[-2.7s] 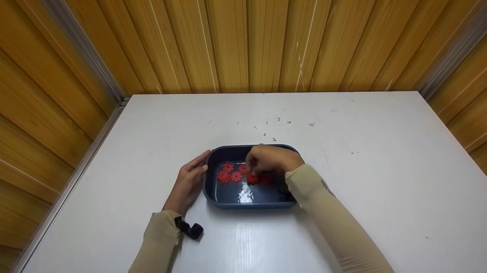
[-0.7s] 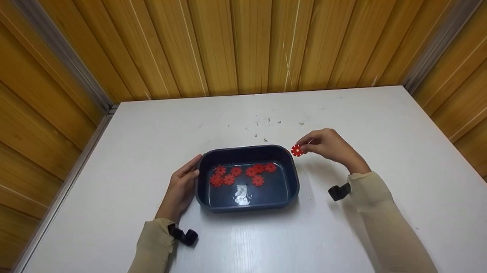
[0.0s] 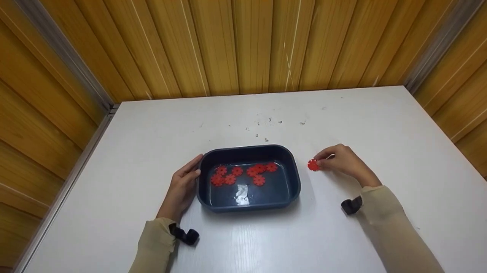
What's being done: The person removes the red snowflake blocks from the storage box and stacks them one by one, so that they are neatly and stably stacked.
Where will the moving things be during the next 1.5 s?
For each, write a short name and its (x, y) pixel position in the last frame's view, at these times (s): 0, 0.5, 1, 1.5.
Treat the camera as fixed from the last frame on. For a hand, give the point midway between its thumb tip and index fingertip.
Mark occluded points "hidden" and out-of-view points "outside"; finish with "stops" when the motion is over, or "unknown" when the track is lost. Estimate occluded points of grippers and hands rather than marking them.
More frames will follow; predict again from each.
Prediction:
right hand: (321, 165) (324, 165) (326, 162) (316, 150)

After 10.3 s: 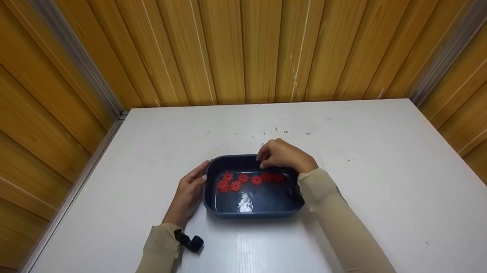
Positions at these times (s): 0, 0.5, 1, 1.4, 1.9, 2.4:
right hand: (263, 167) (260, 179) (259, 186) (261, 190) (262, 188) (260, 183)

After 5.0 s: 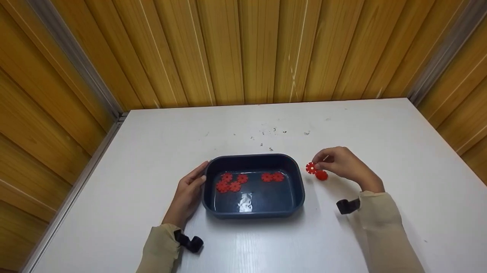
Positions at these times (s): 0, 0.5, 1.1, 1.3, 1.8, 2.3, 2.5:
red snowflake block: (311, 168) (321, 172) stops
right hand: (319, 169) (329, 172) (331, 173) (330, 172) (327, 169) (313, 161) (302, 158)

